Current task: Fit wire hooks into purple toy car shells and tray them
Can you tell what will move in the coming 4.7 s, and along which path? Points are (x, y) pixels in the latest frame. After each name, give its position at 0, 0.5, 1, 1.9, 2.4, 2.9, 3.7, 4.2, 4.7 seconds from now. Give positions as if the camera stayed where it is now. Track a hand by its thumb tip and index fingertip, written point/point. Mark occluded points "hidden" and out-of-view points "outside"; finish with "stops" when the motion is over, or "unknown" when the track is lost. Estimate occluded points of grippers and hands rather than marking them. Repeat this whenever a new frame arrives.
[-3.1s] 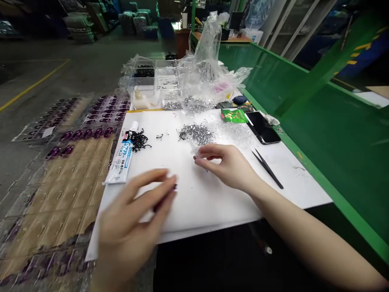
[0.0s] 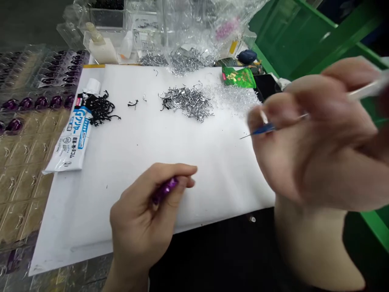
clear syringe with blue needle: (310, 114) (198, 136) stops
purple toy car shell: (165, 190) (138, 193) (170, 176) (198, 193) (194, 195) (182, 198) (175, 182) (184, 180) (189, 180)
left hand: (178, 176)/(192, 172) (148, 182)/(169, 176) (178, 176)/(188, 154) (211, 203)/(208, 176) (214, 203)/(209, 179) (209, 202)/(198, 181) (193, 186)/(187, 163) (195, 185)/(193, 167) (197, 182)/(198, 165)
right hand: (338, 73)/(338, 104) (195, 121)/(198, 118) (190, 113)/(179, 114) (234, 190)/(243, 181) (229, 188)/(213, 214) (207, 205)/(202, 201) (241, 123)/(229, 121) (237, 110)/(228, 114) (230, 120)/(218, 122)

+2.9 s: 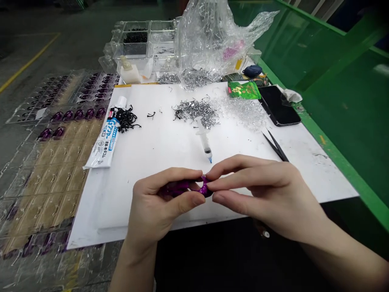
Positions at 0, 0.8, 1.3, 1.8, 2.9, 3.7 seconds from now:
purple toy car shell: (190, 188) (184, 177) (192, 176) (196, 175) (192, 185) (193, 184)
tiny clear plastic piece: hidden hidden hidden (228, 126) (209, 175) hidden
left hand: (212, 193)/(202, 175) (199, 182)/(194, 162) (201, 182)/(200, 166) (203, 178)/(204, 164) (207, 187)/(208, 170) (208, 189)/(208, 171)
right hand: (210, 196)/(205, 188) (244, 130)/(234, 128) (243, 118)/(235, 122) (234, 127)/(224, 129) (224, 180)/(211, 188) (211, 189)/(204, 184)

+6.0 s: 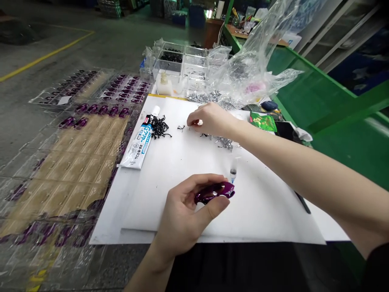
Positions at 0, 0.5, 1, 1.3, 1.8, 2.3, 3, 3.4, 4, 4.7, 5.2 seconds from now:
purple toy car shell: (215, 192) (217, 193) (219, 194) (219, 196) (220, 193) (227, 201) (232, 207) (231, 209) (231, 205) (232, 208) (232, 209)
small black wire hook: (181, 127) (181, 127) (181, 127) (199, 136) (262, 167) (254, 200) (255, 210) hidden hidden hidden hidden
left hand: (231, 197)/(228, 181) (232, 196)/(230, 182) (234, 200)/(233, 186) (237, 202)/(232, 187) (226, 192)/(232, 185) (242, 209)/(240, 186) (248, 215)/(247, 196) (246, 212)/(249, 197) (238, 213)/(247, 192) (240, 222)/(251, 196) (236, 221)/(252, 198)

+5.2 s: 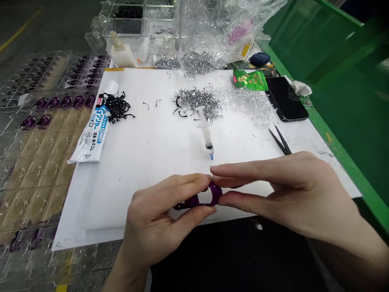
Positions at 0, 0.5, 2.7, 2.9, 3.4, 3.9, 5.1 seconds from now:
clear syringe with blue needle: (206, 135) (206, 135) (206, 135) (201, 137) (337, 114) (320, 159) (306, 142)
purple toy car shell: hidden hidden (15, 86) (51, 159) (202, 185) (202, 191) (201, 197)
left hand: (211, 205)/(218, 180) (212, 207)/(214, 178) (48, 78)/(41, 79) (100, 143)/(85, 133) (217, 183)/(223, 174) (210, 182)/(217, 194) (209, 194)/(227, 182)
right hand: (219, 198)/(209, 174) (220, 205)/(212, 138) (225, 139)/(222, 130) (192, 143)/(197, 136) (383, 64)/(302, 151) (335, 94)/(299, 183) (309, 102)/(297, 173)

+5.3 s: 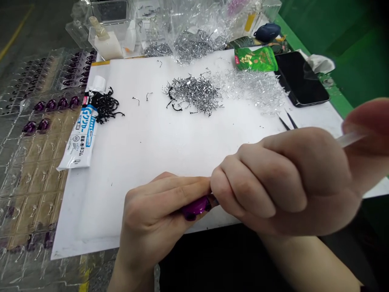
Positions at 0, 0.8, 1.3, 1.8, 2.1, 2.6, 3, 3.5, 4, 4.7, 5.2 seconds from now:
clear syringe with blue needle: (346, 140) (202, 132) (200, 137) stops
purple toy car shell: (197, 208) (132, 198) (124, 203) (168, 200) (175, 204) (171, 202) (171, 212) (173, 201) (170, 185) (175, 193) (180, 200)
tiny clear plastic piece: hidden hidden hidden hidden hidden hidden hidden hidden hidden (233, 141) (225, 182)
left hand: (208, 199)/(229, 187) (165, 175)/(164, 186) (118, 183)/(154, 153) (184, 202)/(183, 179) (196, 205)/(192, 184) (197, 205)/(186, 186) (205, 220)/(178, 192) (203, 206)/(180, 174) (175, 180)/(180, 159) (191, 187)/(189, 174) (190, 195)/(199, 181)
right hand: (329, 90)/(326, 183) (203, 150)/(200, 137) (201, 110)/(190, 116) unknown

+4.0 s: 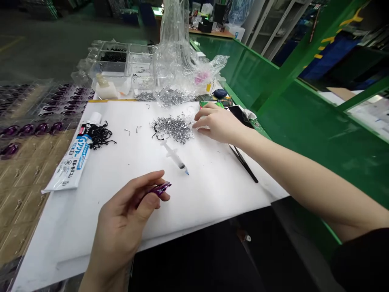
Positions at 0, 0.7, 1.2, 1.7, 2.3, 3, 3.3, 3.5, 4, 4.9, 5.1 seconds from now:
purple toy car shell: (155, 191) (158, 195) (161, 199) (157, 198) (155, 203) (155, 203) (153, 204) (152, 203) (149, 202) (152, 206) (151, 200)
small black wire hook: hidden hidden hidden hidden hidden hidden hidden hidden hidden (112, 137) (140, 125)
tiny clear plastic piece: hidden (202, 162) (189, 186) (173, 190) hidden hidden hidden hidden hidden hidden hidden
left hand: (159, 187)/(162, 174) (169, 191)/(168, 183) (168, 195)/(173, 186) (173, 206)/(163, 187) (175, 211)/(165, 187) (171, 208)/(155, 199) (171, 208)/(153, 203) (170, 207)/(153, 204) (162, 206)/(160, 182) (165, 203)/(164, 186) (153, 201)/(162, 191)
right hand: (200, 127)/(195, 133) (208, 162)/(201, 159) (196, 189)/(190, 192) (169, 207)/(175, 187) (172, 208)/(164, 194) (170, 211)/(165, 183) (167, 209)/(162, 187) (164, 210)/(156, 189) (111, 124)/(114, 129) (117, 143)/(108, 135) (137, 129)/(142, 124)

